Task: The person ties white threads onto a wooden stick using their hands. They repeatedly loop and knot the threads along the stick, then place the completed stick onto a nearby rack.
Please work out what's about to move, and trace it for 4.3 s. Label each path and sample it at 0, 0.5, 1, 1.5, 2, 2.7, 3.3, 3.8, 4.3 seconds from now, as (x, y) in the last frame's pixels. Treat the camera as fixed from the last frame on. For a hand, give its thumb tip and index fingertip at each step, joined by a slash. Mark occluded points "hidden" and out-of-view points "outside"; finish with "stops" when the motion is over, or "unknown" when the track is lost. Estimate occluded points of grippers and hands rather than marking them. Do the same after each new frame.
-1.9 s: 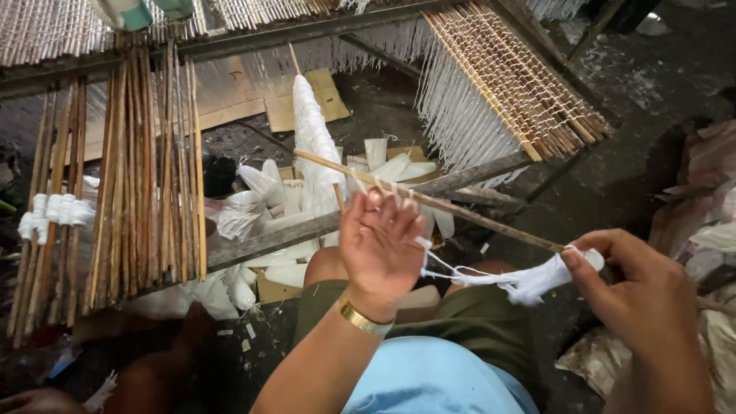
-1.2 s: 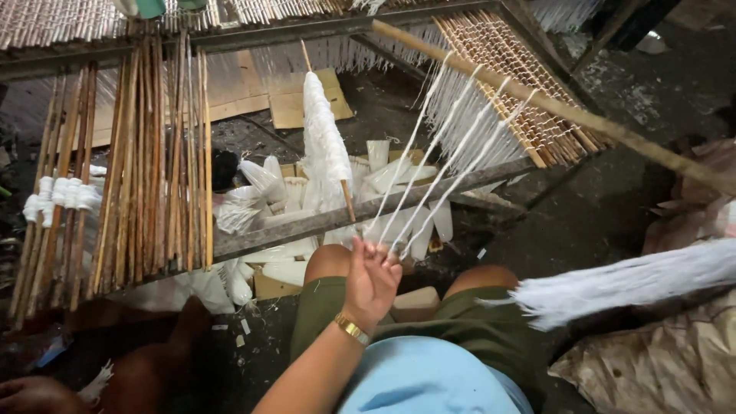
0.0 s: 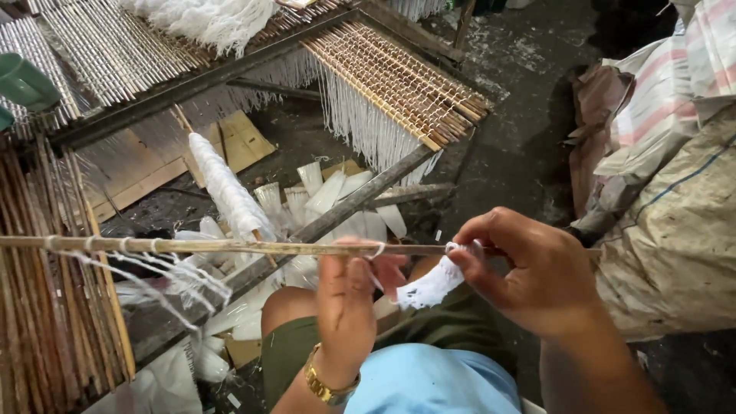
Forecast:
wooden stick with hanging threads: (219, 245) (204, 237) (206, 240) (202, 258) (191, 261) (238, 225) (329, 182) hidden hidden
bundle of white threads: (437, 282) (431, 277) (433, 278) (430, 280) (410, 284) (402, 294) (460, 245) hidden hidden
left hand: (374, 261)/(382, 243) (423, 272)/(423, 259) (419, 275)/(425, 266) (410, 276)/(412, 276) (338, 270)/(354, 260) (226, 257)/(247, 260) (239, 266)/(274, 286) (221, 255)/(231, 243) (217, 203)/(207, 159)
right hand: (453, 253)/(460, 246) (445, 261)/(441, 247) (437, 268)/(438, 247) (420, 269)/(435, 257) (435, 260)/(415, 245) (444, 253)/(426, 241) (508, 193)/(495, 182) unknown

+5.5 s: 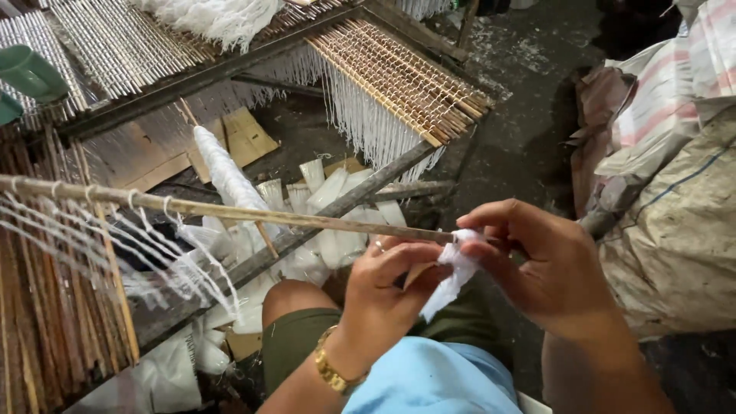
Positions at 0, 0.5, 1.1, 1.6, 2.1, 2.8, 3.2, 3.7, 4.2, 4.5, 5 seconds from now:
wooden stick with hanging threads: (219, 210) (218, 212) (215, 197) (214, 203) (210, 193) (204, 204) (192, 201) (172, 182) (294, 164) (311, 103) (217, 192)
bundle of white threads: (452, 276) (450, 271) (451, 269) (453, 273) (450, 262) (449, 278) (435, 277) (437, 275) (492, 250) (523, 239) (472, 245)
left hand: (445, 268)/(444, 258) (436, 260)/(426, 234) (436, 255)/(446, 254) (442, 263)/(441, 254) (437, 256)/(445, 248) (331, 229)/(346, 231) (342, 237)/(342, 228) (259, 223)/(278, 233) (258, 237)/(291, 265) (305, 278)/(322, 288) (461, 249)/(460, 230)
right hand: (470, 244)/(468, 229) (476, 231)/(465, 225) (476, 245)/(463, 222) (471, 233)/(460, 225) (475, 231)/(456, 224) (470, 235)/(475, 230) (463, 235)/(469, 229) (462, 228)/(468, 224) (527, 192)/(529, 187) (580, 156)/(581, 154) (495, 217)/(481, 209)

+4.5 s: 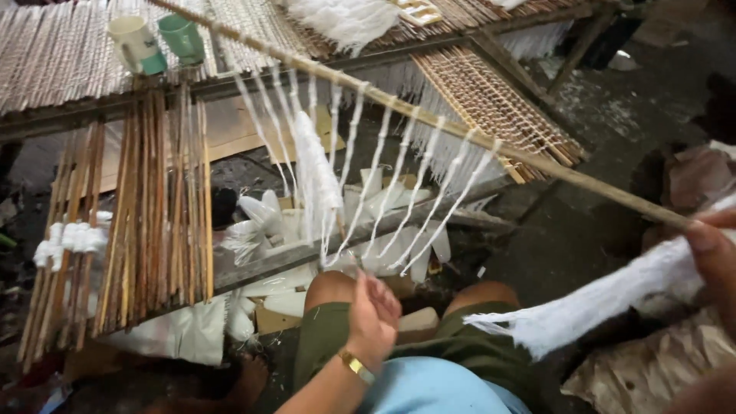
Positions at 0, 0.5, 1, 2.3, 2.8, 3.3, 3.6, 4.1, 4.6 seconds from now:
wooden stick with hanging threads: (420, 114) (347, 169) (350, 176) (333, 180) (338, 170) (334, 173) (339, 163) stops
bundle of white threads: (604, 297) (571, 283) (552, 286) (542, 291) (535, 300) (534, 309) (530, 307) (534, 305) (547, 288)
left hand: (366, 272)/(379, 287) (557, 283)/(560, 265) (535, 273)/(548, 270) (516, 271)/(531, 265) (491, 260)/(512, 259) (498, 253)/(514, 253) (499, 258)/(505, 261) (505, 255)/(508, 249) (541, 287)/(541, 269)
right hand: (696, 228)/(694, 227) (607, 261)/(588, 250) (559, 264)/(571, 256) (535, 265)/(562, 264) (544, 260)/(569, 266) (549, 262)/(568, 268) (560, 261)/(570, 268) (565, 262)/(563, 261) (577, 260)/(558, 258)

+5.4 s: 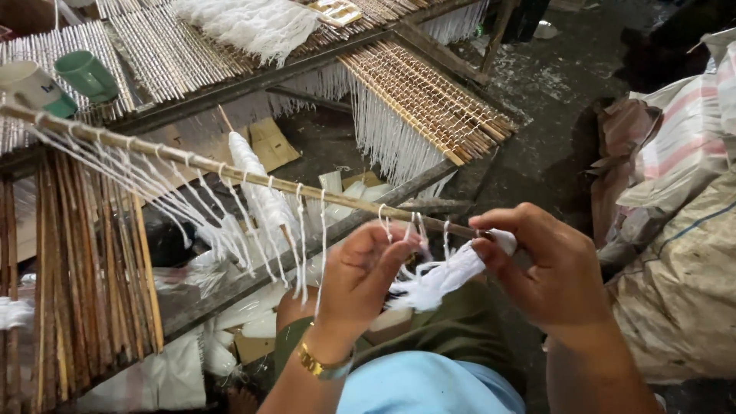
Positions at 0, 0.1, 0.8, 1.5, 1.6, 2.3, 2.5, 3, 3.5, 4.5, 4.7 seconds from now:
wooden stick with hanging threads: (236, 174) (232, 181) (204, 181) (202, 129) (206, 150) (208, 197) (201, 186) (200, 179) (206, 202) (173, 263) (159, 261)
bundle of white threads: (454, 270) (455, 275) (438, 272) (449, 231) (444, 233) (438, 261) (425, 270) (431, 269) (425, 280) (466, 340) (466, 340)
left hand: (401, 242)/(412, 240) (397, 239)/(407, 238) (318, 219)/(335, 236) (390, 287)/(403, 284) (415, 276)/(420, 259) (428, 258)/(412, 235) (414, 250)/(420, 248) (417, 252)/(431, 245) (405, 263)/(403, 237) (256, 262)/(275, 254) (274, 262)/(290, 253)
right hand: (483, 240)/(476, 226) (477, 243)/(475, 233) (468, 236)/(468, 235) (482, 183)/(472, 173) (479, 184)/(465, 180) (459, 233)/(442, 227) (440, 245)/(438, 227) (433, 248)/(434, 223) (431, 247)/(434, 222) (495, 302)/(485, 286) (436, 309)/(426, 301)

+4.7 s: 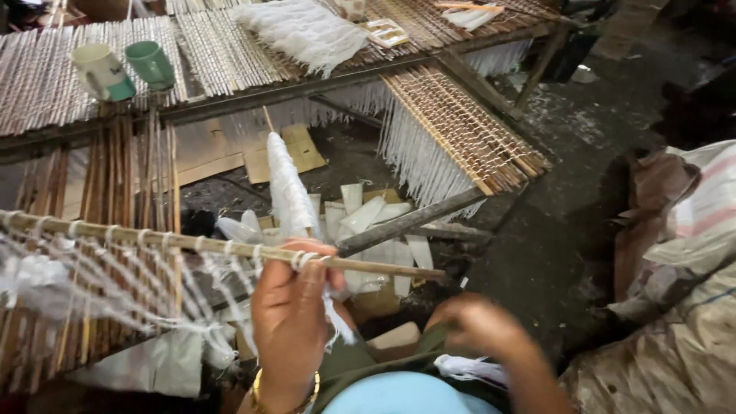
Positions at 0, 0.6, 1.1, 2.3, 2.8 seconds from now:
wooden stick with hanging threads: (219, 246) (227, 217) (263, 222) (256, 223) (254, 230)
left hand: (319, 263)/(335, 257) (433, 277)/(439, 267) (400, 264)/(411, 274) (436, 280)/(448, 279) (432, 283)/(455, 282)
right hand: (454, 336)/(444, 327) (452, 270)/(442, 258) (468, 268)/(469, 264) (465, 277)/(471, 271) (490, 272)/(466, 268)

